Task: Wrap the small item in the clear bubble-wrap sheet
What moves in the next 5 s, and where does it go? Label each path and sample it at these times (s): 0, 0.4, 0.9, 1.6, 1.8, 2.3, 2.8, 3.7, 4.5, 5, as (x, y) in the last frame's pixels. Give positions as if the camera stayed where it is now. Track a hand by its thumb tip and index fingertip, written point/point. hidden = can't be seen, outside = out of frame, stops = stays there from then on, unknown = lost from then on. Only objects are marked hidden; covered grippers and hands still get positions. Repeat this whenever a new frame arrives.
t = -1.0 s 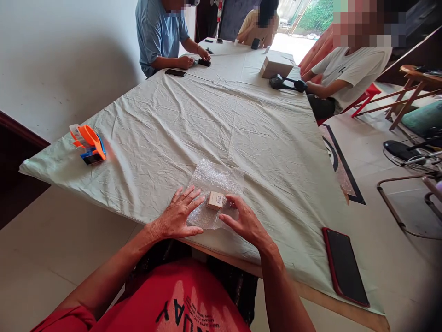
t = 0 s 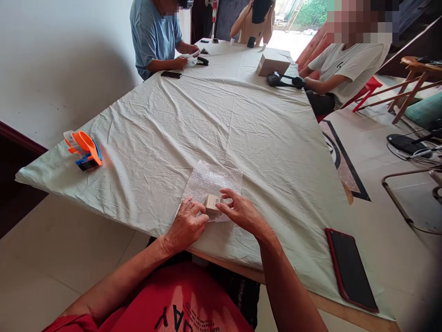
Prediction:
small beige box: (213, 204) (213, 203) (212, 200) (218, 206) (216, 214) (214, 217) (215, 218) (213, 219) hidden hidden
clear bubble-wrap sheet: (215, 191) (213, 191) (213, 190) (215, 189) (214, 193) (212, 194) (213, 197) (211, 198) stops
left hand: (202, 218)/(207, 222) (202, 220)/(208, 223) (204, 214)/(209, 217) (214, 203)/(214, 206) (213, 209)/(213, 214) (211, 211)/(212, 216) (212, 212)/(213, 217) (214, 214)/(212, 215) (191, 207)/(191, 195) (191, 208)/(191, 208)
right hand: (218, 205)/(218, 193) (214, 207)/(212, 199) (216, 206)/(218, 191) (223, 206)/(227, 211) (222, 212)/(226, 218) (222, 215)/(224, 222) (223, 217)/(226, 223) (226, 220)/(220, 219) (213, 221)/(207, 217) (210, 220)/(209, 221)

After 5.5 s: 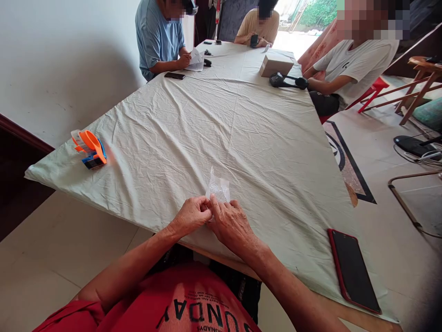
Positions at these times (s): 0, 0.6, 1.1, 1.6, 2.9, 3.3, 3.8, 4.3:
clear bubble-wrap sheet: (217, 194) (226, 205) (224, 204) (224, 204) (218, 200) stops
left hand: (211, 211)/(211, 214) (212, 217)/(216, 218) (210, 219)/(221, 216) (214, 219)/(218, 216) (213, 218)/(221, 207) (213, 219)/(222, 204) (213, 220)/(226, 207) (214, 221)/(224, 210)
right hand: (213, 216)/(208, 197) (234, 219)/(236, 213) (230, 224)/(232, 220) (228, 216)/(231, 222) (225, 223)/(226, 196) (234, 201)/(234, 198) (226, 196)/(223, 199) (228, 193)/(228, 199)

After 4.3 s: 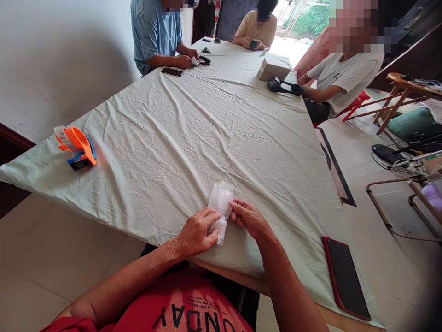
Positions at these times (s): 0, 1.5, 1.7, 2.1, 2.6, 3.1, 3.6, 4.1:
small beige box: (218, 227) (216, 227) (217, 224) (219, 219) (220, 212) (221, 208) (219, 218) (219, 218)
clear bubble-wrap sheet: (220, 209) (220, 219) (219, 231) (216, 237) (220, 205) (221, 201) (220, 212) (220, 212)
left hand: (214, 230)/(224, 218) (212, 225)/(215, 201) (212, 226)/(217, 216) (206, 237)/(215, 228) (217, 210)/(219, 202) (221, 198)/(218, 184) (215, 220)/(219, 198) (213, 220)/(220, 191)
right hand: (229, 201)/(228, 206) (222, 220)/(225, 222) (221, 229)/(222, 228) (220, 244)/(218, 234) (225, 204)/(224, 208) (223, 202)/(223, 206) (219, 214)/(222, 217) (225, 206)/(221, 208)

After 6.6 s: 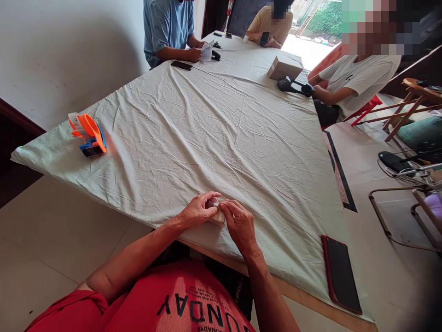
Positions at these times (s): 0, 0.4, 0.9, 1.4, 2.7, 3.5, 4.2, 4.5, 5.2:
left hand: (216, 210)/(222, 197) (216, 208)/(221, 197) (216, 208)/(220, 193) (215, 209)/(220, 195) (252, 297)/(267, 274) (253, 316)/(268, 288) (199, 229)/(205, 228) (210, 216)/(214, 201) (210, 218)/(214, 202)
right hand: (222, 204)/(214, 207) (220, 219)/(216, 204) (220, 218)/(216, 202) (214, 221)/(222, 195) (326, 259)/(355, 262) (332, 268)/(355, 274) (233, 222)/(228, 216) (222, 216)/(219, 216) (223, 218)/(220, 219)

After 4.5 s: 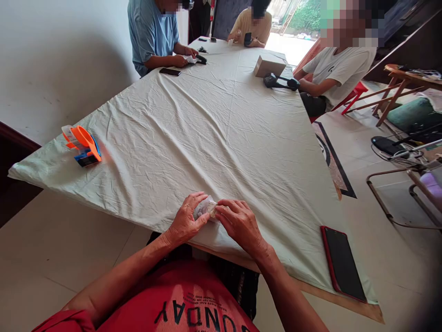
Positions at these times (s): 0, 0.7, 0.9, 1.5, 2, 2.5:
right hand: (218, 211)/(215, 211) (219, 213)/(216, 214) (218, 209)/(216, 214) (225, 206)/(220, 205) (219, 207)/(220, 213) (220, 208)/(217, 206)

